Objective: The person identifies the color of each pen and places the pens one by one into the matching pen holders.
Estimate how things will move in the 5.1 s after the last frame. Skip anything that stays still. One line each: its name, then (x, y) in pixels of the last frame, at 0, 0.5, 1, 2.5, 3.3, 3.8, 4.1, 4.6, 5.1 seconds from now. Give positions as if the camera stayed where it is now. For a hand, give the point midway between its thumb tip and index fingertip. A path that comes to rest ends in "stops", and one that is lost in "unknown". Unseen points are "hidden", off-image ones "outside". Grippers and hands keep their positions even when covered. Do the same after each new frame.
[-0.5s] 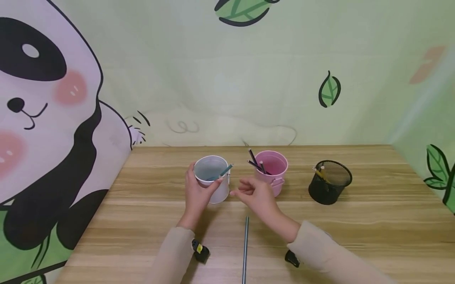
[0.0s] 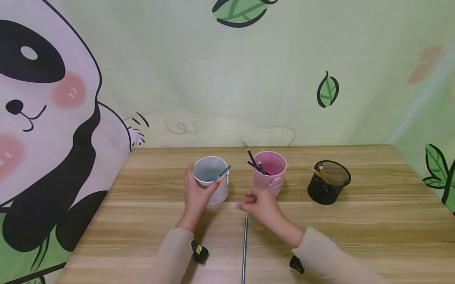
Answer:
teal pencil: (245, 252) (245, 252) (244, 253) (253, 253) (251, 248) (250, 244) (250, 242) (248, 240) (244, 232)
right hand: (237, 196) (242, 220) (242, 223) (245, 224) (244, 219) (243, 214) (243, 209) (241, 205) (239, 199)

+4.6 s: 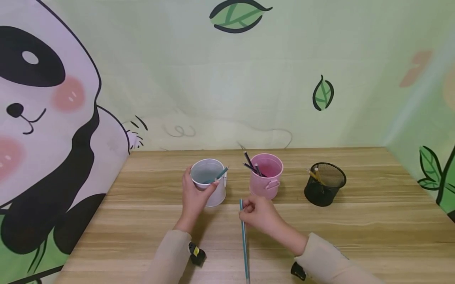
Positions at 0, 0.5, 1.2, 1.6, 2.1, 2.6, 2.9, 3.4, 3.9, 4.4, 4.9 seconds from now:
teal pencil: (245, 241) (241, 233) (238, 195) (239, 185) (236, 179) (232, 180) (228, 178) (221, 178) (217, 178) stops
right hand: (238, 206) (236, 201) (243, 183) (244, 176) (242, 176) (235, 177) (231, 177) (226, 177) stops

